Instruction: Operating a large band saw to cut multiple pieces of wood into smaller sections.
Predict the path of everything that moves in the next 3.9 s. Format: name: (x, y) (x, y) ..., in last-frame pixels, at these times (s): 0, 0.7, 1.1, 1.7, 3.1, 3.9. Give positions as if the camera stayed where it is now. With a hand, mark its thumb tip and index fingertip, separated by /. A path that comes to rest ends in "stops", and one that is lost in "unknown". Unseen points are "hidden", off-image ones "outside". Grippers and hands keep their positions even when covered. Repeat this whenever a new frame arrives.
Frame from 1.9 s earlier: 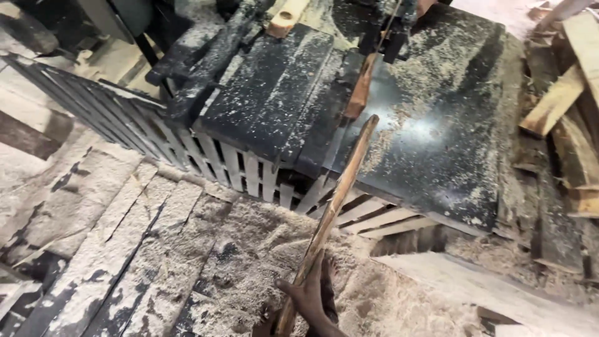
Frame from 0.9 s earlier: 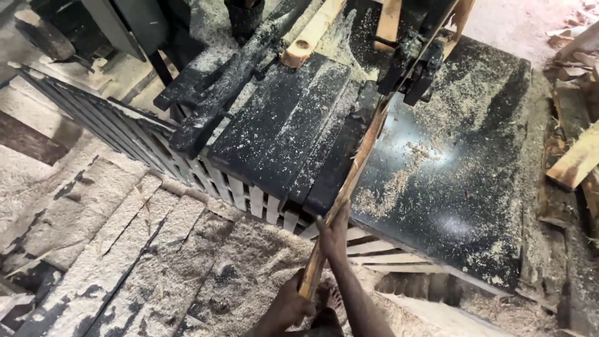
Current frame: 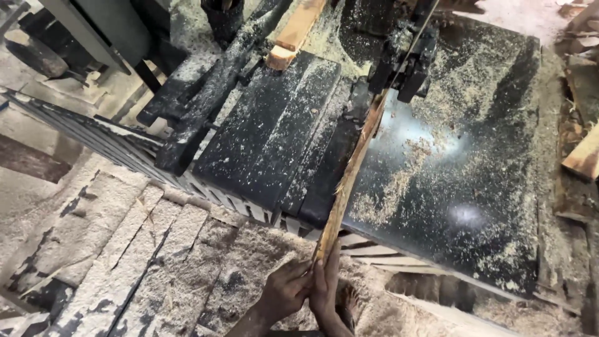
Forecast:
thin bark-edged wood strip: (354, 168) (375, 122) (384, 99) hidden hidden hidden
yellow wood slab with bark: (585, 153) (585, 153) outside outside (358, 148) (368, 132)
left hand: (316, 287)/(316, 273) (351, 171)/(353, 168) (336, 209)/(324, 182) (370, 241)/(356, 211) (324, 257)/(320, 221) (334, 208)/(330, 185)
right hand: (321, 261)/(338, 242) (363, 150)/(376, 138) (537, 144)/(581, 143) (563, 264)/(554, 258) (329, 190)/(341, 178) (337, 203)/(343, 193)

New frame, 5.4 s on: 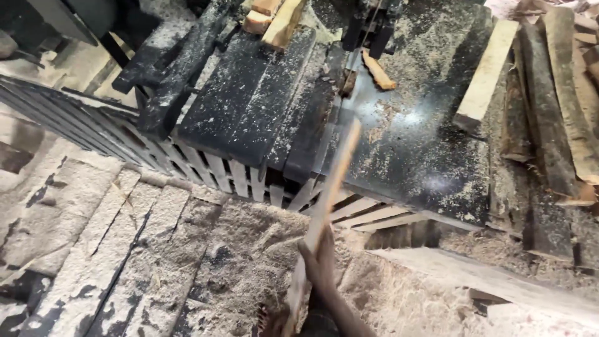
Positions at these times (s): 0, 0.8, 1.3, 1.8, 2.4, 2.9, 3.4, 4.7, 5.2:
narrow wood slab: (323, 215) (342, 127) (348, 89) (357, 64) hidden hidden hidden hidden hidden
pale cream plank: (487, 73) (487, 73) (487, 73) (506, 48) (406, 209) (319, 232) (313, 205) (330, 136) (337, 123)
right hand: (301, 244)/(329, 227) (311, 145)/(330, 140) (320, 135)/(322, 135) (453, 103)/(492, 102) (341, 287)/(379, 281) (290, 287)/(323, 246) (286, 262)/(317, 222) (297, 220)/(322, 202) (310, 210)/(323, 194)

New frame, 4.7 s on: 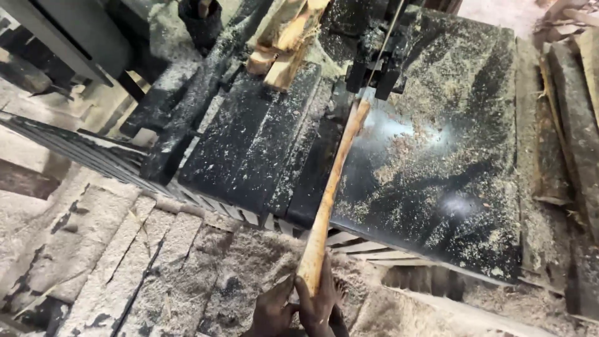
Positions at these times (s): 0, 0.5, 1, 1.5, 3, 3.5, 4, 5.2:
pale cream plank: (332, 192) (338, 178) (342, 169) (356, 133) hidden hidden hidden hidden
long dark bark slab: (576, 140) (576, 140) (576, 140) (576, 140) (320, 251) (328, 200) (335, 193) (354, 166)
curved bark slab with pale face: outside outside outside outside outside outside outside (488, 137)
left hand: (297, 302)/(292, 275) (307, 289)/(303, 266) (311, 273)/(305, 249) (334, 182)/(337, 173) unknown
right hand: (300, 278)/(327, 256) (314, 266)/(328, 247) (314, 252)/(331, 234) (348, 166)/(368, 148) (278, 320)/(318, 279) (306, 217)/(336, 200) (296, 246)/(326, 221) (446, 211)/(481, 204)

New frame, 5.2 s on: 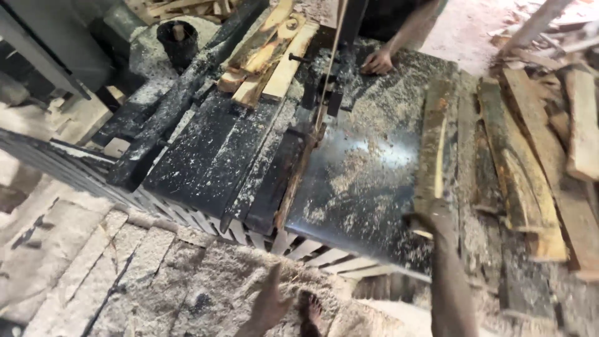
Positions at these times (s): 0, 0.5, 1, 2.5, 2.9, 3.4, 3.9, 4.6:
curved bark slab with pale face: (433, 154) (297, 287) (257, 263) (312, 141) (315, 137) (315, 137) hidden hidden
yellow-edged bark slab: (505, 154) (505, 154) (505, 154) (505, 154) (519, 152) (356, 246) (273, 229) (289, 188)
left hand: (298, 294)/(276, 262) outside unknown
right hand: (399, 221)/(429, 214) outside/(294, 334) (240, 281)/(281, 253) (301, 181)/(313, 164) (496, 205)/(529, 194) outside/(330, 329) (240, 287)/(277, 248) (270, 259)/(287, 240)

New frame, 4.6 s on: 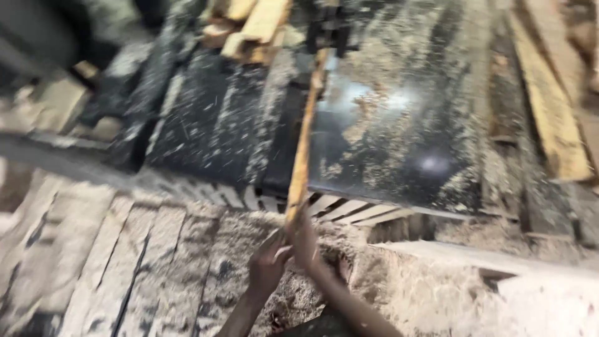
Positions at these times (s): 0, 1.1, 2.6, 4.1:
yellow-edged bark slab: (305, 140) (321, 83) hidden hidden
short dark bark slab: (503, 89) (464, 125) (310, 120) (316, 93)
speckled yellow plank: (549, 103) (549, 103) (549, 103) (475, 126)
left hand: (292, 247)/(285, 228) (349, 220)/(334, 194) (302, 181)/(294, 168) (365, 241)/(357, 221)
right hand: (293, 214)/(307, 194) (439, 158)/(468, 149) (314, 151)/(316, 143) (428, 202)/(443, 191)

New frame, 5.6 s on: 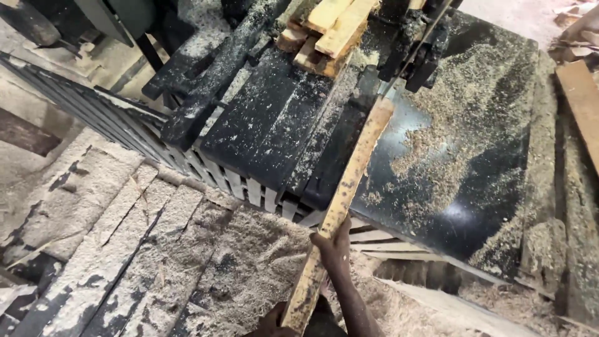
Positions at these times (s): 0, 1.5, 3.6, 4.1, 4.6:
speckled yellow plank: (342, 206) (404, 116) hidden hidden hidden
long reddish-brown plank: (582, 108) (582, 108) (318, 267) (340, 215) (359, 213)
left hand: (293, 330)/(293, 304) (352, 163)/(353, 162) unknown
right hand: (315, 238)/(343, 211) (354, 152)/(360, 148) (304, 252)/(322, 242) (328, 191)/(344, 185) (316, 282)/(335, 261)

